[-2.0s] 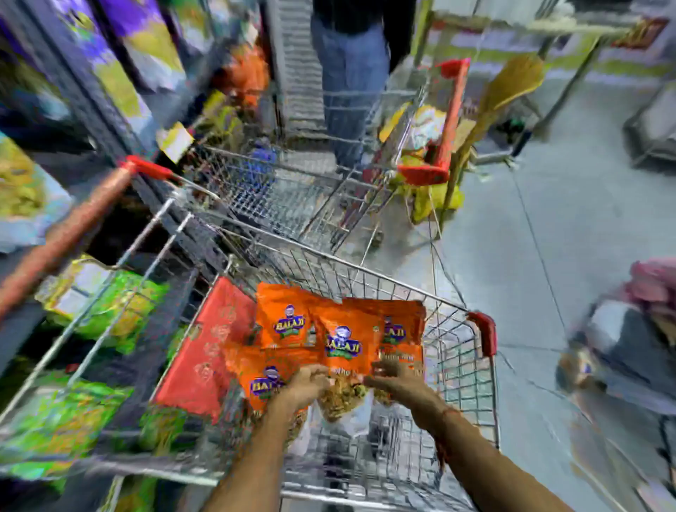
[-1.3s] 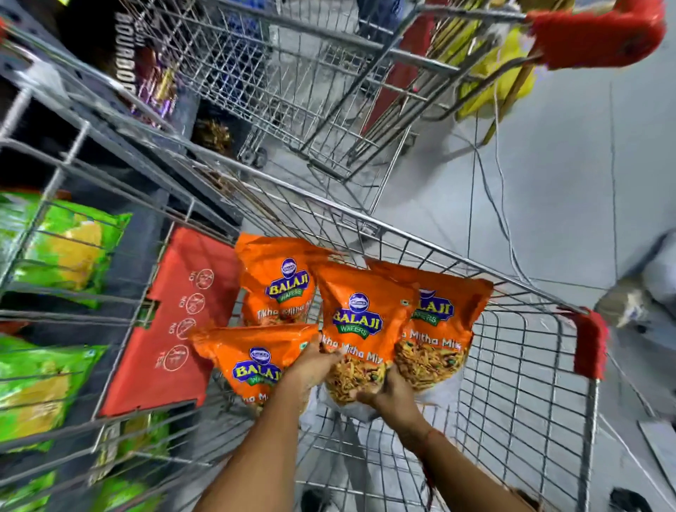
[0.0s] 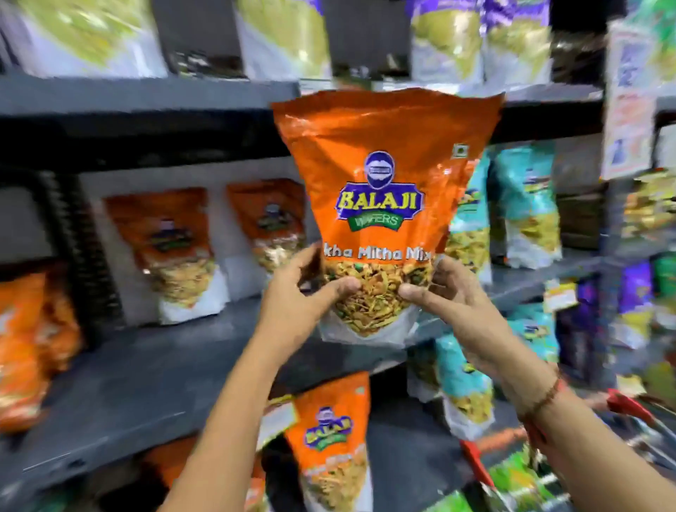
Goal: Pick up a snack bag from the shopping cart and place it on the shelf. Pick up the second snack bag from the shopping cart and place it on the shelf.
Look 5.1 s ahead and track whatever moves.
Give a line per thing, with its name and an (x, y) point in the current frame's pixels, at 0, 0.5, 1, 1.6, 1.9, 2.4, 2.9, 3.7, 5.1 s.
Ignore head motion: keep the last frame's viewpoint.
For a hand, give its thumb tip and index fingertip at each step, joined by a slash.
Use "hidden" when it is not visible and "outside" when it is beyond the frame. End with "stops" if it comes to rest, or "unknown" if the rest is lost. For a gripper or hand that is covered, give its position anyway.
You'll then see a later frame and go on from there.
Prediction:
orange Balaji Tikha Mitha Mix bag: (378, 214) (151, 254) (134, 271) stops
orange Balaji Tikha Mitha Mix bag: outside outside outside outside outside outside outside outside (316, 243)
left hand: (362, 286)/(347, 252) (144, 286)/(130, 276) (130, 298)/(110, 291) (155, 284)/(118, 260) (306, 243)/(283, 220) outside outside outside (305, 274)/(296, 259)
right hand: (402, 298)/(405, 272) (185, 294)/(187, 276) (167, 304)/(166, 286) (207, 265)/(231, 242) (332, 243)/(362, 218) outside outside outside (328, 285)/(331, 262)

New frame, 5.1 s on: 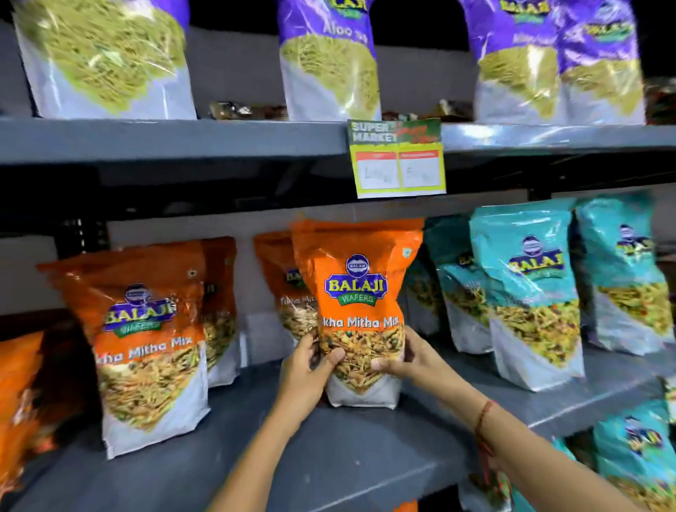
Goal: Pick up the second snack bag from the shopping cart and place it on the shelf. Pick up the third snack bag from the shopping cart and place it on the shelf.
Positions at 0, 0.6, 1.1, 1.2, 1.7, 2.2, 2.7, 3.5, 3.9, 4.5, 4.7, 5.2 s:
orange Balaji Tikha Mitha Mix bag: (358, 311) (345, 307) (333, 306) (331, 306) hidden hidden hidden hidden (347, 310) stops
orange Balaji Tikha Mitha Mix bag: hidden hidden hidden hidden hidden hidden hidden outside (595, 316) (263, 324) (258, 336) (248, 340)
left hand: (343, 351)/(332, 329) (333, 337)/(321, 327) (328, 337)/(303, 326) (334, 324)/(308, 307) outside unknown
right hand: (371, 367)/(375, 334) (356, 353)/(359, 325) (347, 349)/(361, 322) (367, 329)/(393, 303) outside unknown

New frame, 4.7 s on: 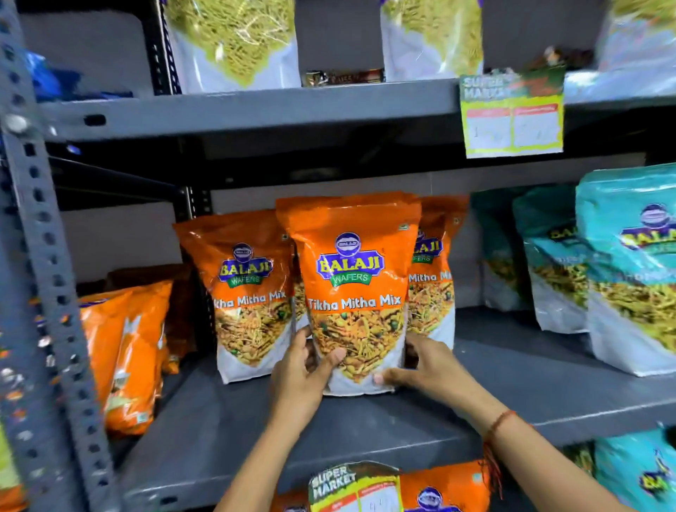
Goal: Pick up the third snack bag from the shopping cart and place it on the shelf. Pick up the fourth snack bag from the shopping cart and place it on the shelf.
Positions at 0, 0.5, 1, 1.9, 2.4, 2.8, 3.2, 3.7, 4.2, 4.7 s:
orange Balaji Tikha Mitha Mix bag: outside outside outside outside outside outside outside (634, 246) (545, 277) (549, 280)
left hand: (347, 350)/(329, 326) (338, 346)/(314, 318) (615, 329)/(576, 281) outside outside outside outside (635, 362)/(581, 317) (541, 334)/(521, 310) (541, 336)/(509, 305)
right hand: (373, 379)/(382, 347) (370, 363)/(383, 326) outside unknown

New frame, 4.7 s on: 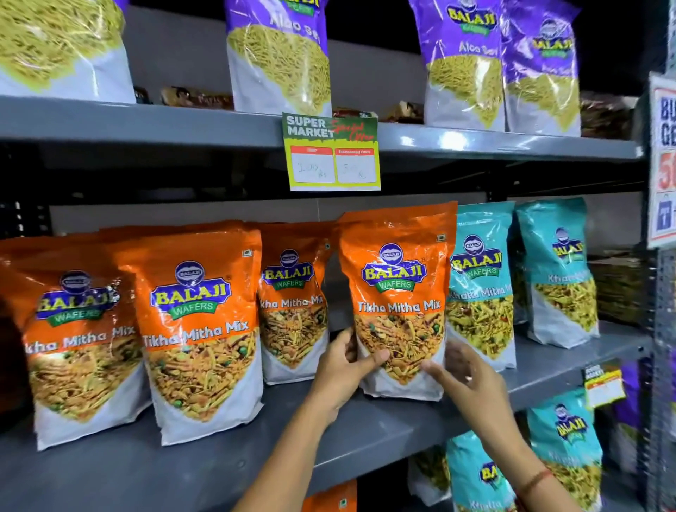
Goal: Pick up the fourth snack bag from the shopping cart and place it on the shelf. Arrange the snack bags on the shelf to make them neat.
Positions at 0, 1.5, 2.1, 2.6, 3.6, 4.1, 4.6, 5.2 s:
orange Balaji Tikha Mitha Mix bag: (78, 338) (130, 324) (140, 323) (165, 334) stops
orange Balaji Tikha Mitha Mix bag: (196, 333) (196, 333) (196, 333) (204, 328) (86, 357) (85, 358) (65, 364) (65, 364)
left hand: (388, 354)/(367, 326) (61, 386)/(66, 381) (66, 385)/(60, 375) (180, 410)/(168, 383) (42, 493)/(47, 438) (44, 492)/(46, 436) (235, 345)/(203, 298) (296, 359)/(272, 344)
right hand: (425, 360)/(439, 335) (67, 404)/(140, 375) (26, 421)/(120, 365) (220, 388)/(259, 338) (93, 493)/(131, 418) (84, 492)/(136, 414) (259, 341)/(297, 295) (295, 376)/(314, 341)

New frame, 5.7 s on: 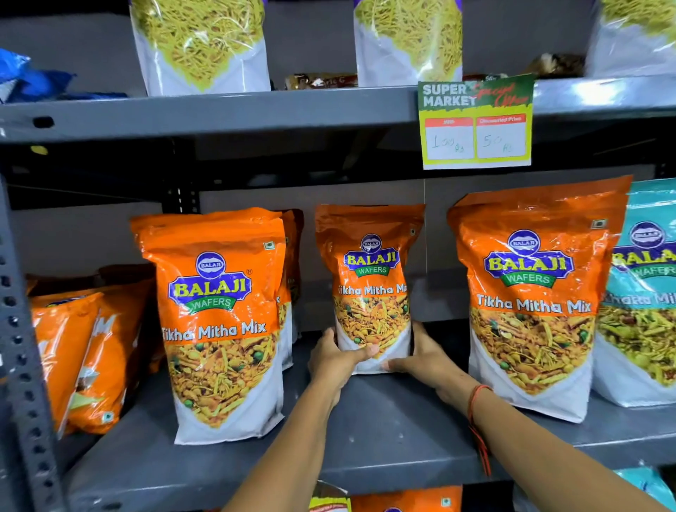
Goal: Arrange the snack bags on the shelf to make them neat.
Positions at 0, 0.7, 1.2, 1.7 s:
left hand: (383, 348)/(353, 335) (384, 343)/(343, 325) (484, 342)/(441, 309) (529, 376)/(480, 353)
right hand: (381, 370)/(394, 325) (380, 361)/(417, 315) (525, 329)/(567, 301) (537, 408)/(569, 391)

